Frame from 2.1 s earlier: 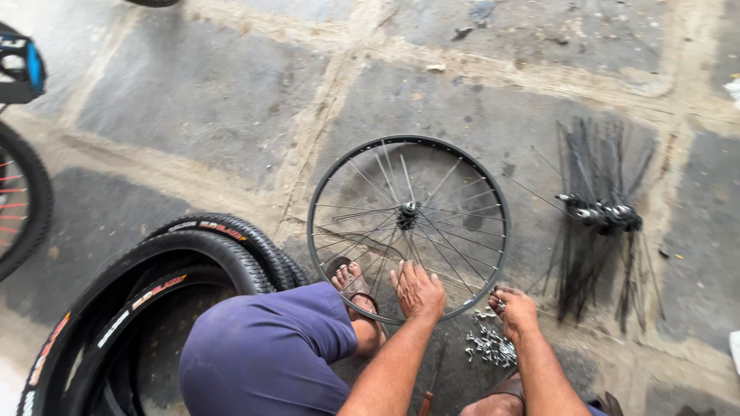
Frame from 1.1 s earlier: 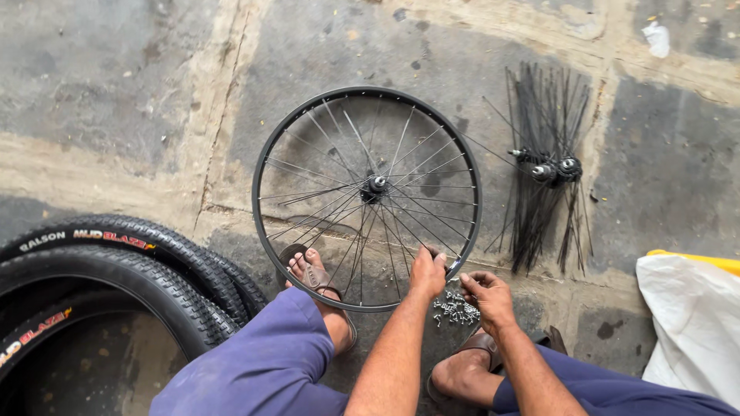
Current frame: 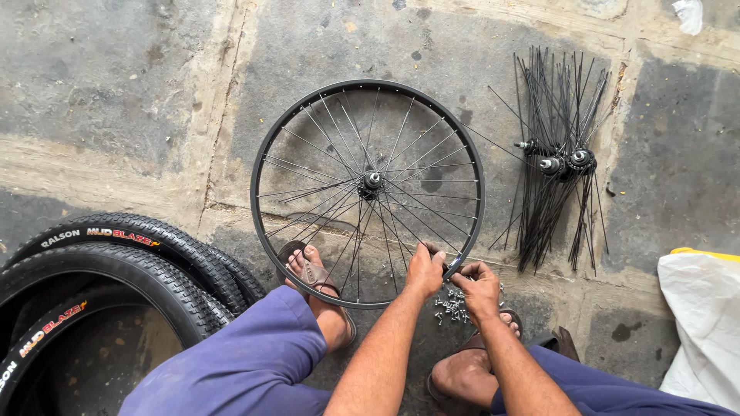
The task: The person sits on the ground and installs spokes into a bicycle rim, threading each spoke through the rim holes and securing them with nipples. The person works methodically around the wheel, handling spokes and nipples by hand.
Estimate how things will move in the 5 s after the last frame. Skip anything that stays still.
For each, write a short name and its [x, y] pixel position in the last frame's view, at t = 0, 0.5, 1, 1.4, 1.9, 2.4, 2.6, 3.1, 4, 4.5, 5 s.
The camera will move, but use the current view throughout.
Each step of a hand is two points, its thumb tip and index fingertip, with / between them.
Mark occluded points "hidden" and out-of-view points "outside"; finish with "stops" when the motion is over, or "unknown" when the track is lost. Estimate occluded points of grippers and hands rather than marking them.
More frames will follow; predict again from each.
left hand: [451, 235]/[441, 234] [444, 243]/[432, 241] [439, 257]/[435, 254] [440, 257]/[437, 253] [440, 253]/[435, 247] stops
right hand: [447, 268]/[458, 265] [441, 264]/[446, 258] [438, 260]/[441, 252] [440, 257]/[440, 249] [439, 256]/[441, 249] [439, 255]/[441, 248] [438, 254]/[440, 247] [437, 257]/[435, 256] stops

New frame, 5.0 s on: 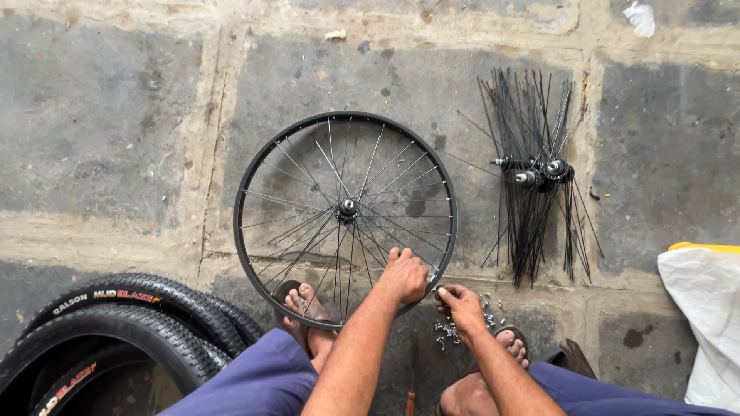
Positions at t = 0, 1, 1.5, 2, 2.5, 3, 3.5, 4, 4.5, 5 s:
black bicycle rim with hub and spokes: [345, 221] [360, 239] [377, 275] [379, 250] [379, 245] [379, 247] [383, 241] stops
handful of small silver spoke nipples: [441, 294] [454, 298] [477, 342] hidden hidden hidden hidden hidden hidden hidden
left hand: [431, 276]/[430, 277] [428, 299]/[413, 290] [463, 335]/[453, 320] [465, 314]/[451, 298] [458, 312]/[443, 297] [460, 312]/[445, 299] [475, 302]/[451, 284] [477, 298]/[452, 276] stops
right hand: [435, 282]/[432, 281] [450, 293]/[448, 285] [474, 334]/[468, 326] [475, 331]/[475, 322] [470, 324]/[472, 316] [469, 322]/[470, 314] [470, 309]/[469, 295] [462, 314]/[460, 296] stops

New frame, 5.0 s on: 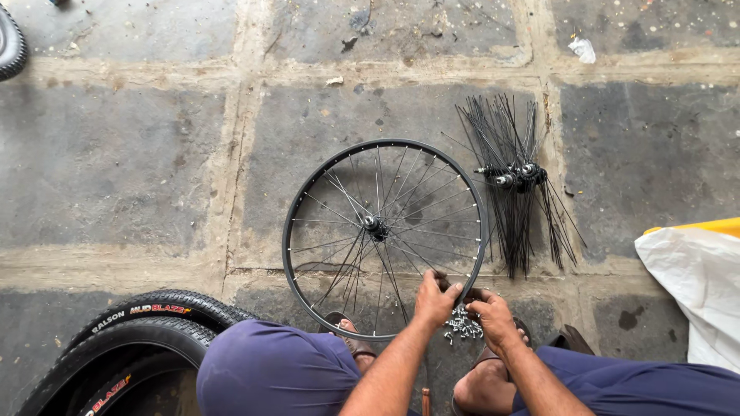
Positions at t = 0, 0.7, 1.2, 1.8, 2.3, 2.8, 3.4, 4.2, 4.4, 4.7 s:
left hand: [471, 273]/[449, 260] [468, 272]/[446, 261] [391, 240]/[377, 229] [395, 262]/[385, 257] [441, 290]/[430, 290] [464, 270]/[453, 266] [457, 265]/[444, 262] [456, 268]/[445, 265] [457, 268]/[446, 266] [464, 272]/[444, 263]
right hand: [463, 299]/[457, 287] [466, 277]/[461, 284] [457, 279]/[458, 284] [452, 282]/[462, 281] [451, 285]/[459, 284] [487, 271]/[483, 266] [489, 286]/[486, 278] [473, 292]/[473, 285] [474, 290]/[475, 283] [471, 290]/[470, 280]

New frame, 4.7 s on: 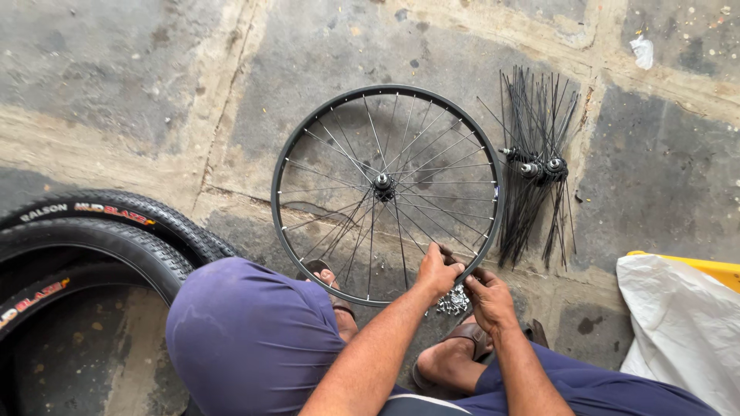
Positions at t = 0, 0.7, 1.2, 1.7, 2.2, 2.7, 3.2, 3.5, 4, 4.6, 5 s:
left hand: [473, 255]/[453, 240] [471, 251]/[446, 229] [467, 250]/[436, 240] [468, 271]/[465, 263] [465, 264]/[459, 263] [466, 268]/[458, 264] [462, 268]/[456, 263] [462, 265]/[454, 264] [444, 238]/[431, 224] [429, 267]/[414, 261] [450, 270]/[433, 260]
right hand: [464, 270]/[464, 260] [459, 263]/[457, 255] [451, 266]/[447, 259] [448, 268]/[446, 257] [449, 271]/[446, 258] [454, 269]/[447, 260] [451, 270]/[448, 258] [451, 271]/[449, 258] [449, 268]/[447, 257] [455, 263]/[452, 256] [474, 273]/[472, 266]

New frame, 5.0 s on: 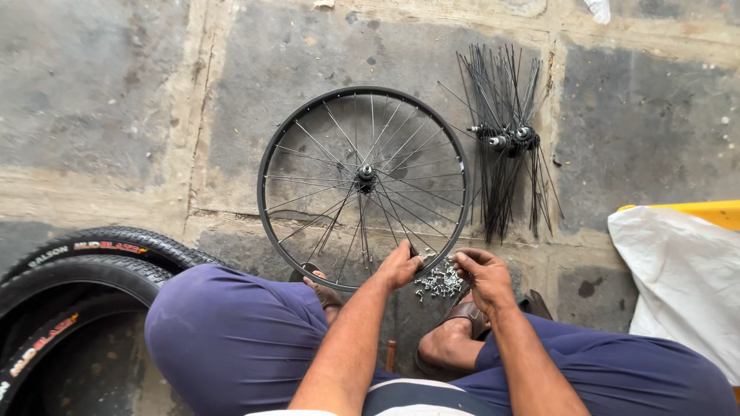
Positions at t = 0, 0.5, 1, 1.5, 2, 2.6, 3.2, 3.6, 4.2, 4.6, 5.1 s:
left hand: [432, 252]/[416, 245] [445, 237]/[432, 233] [444, 237]/[430, 234] [443, 237]/[431, 234] [442, 237]/[429, 233] [444, 237]/[433, 235] [450, 235]/[431, 220] stops
right hand: [456, 251]/[454, 245] [465, 267]/[463, 260] [457, 264]/[455, 258] [454, 264]/[453, 256] [445, 256]/[447, 249] [446, 257]/[448, 251] [442, 254]/[440, 243] stops

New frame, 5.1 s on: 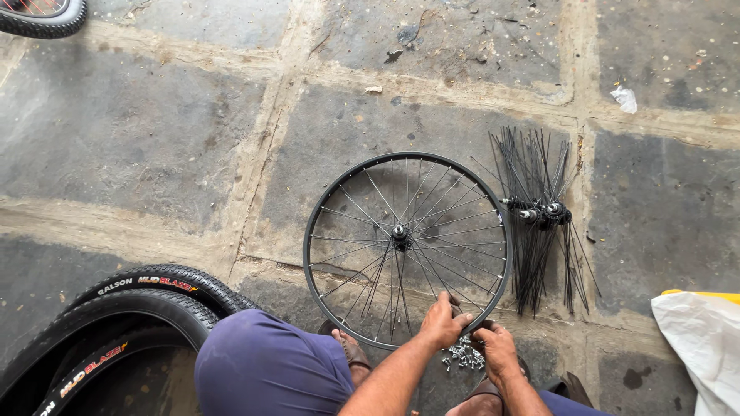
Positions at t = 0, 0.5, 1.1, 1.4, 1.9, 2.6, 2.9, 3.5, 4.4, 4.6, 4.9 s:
left hand: [484, 309]/[462, 289] [476, 302]/[461, 288] [476, 324]/[474, 319] [482, 320]/[474, 317] [481, 320]/[476, 317] [479, 307]/[469, 309] [416, 252]/[403, 237] [410, 258]/[408, 250] [395, 285]/[390, 276] [403, 311]/[395, 307] [423, 318]/[404, 304]
right hand: [472, 323]/[468, 315] [478, 306]/[470, 318] [476, 308]/[471, 321] [477, 308]/[471, 319] [477, 308]/[471, 318] [478, 307]/[473, 320] [477, 303]/[472, 317] [475, 304]/[471, 320] [451, 313]/[463, 320] stops

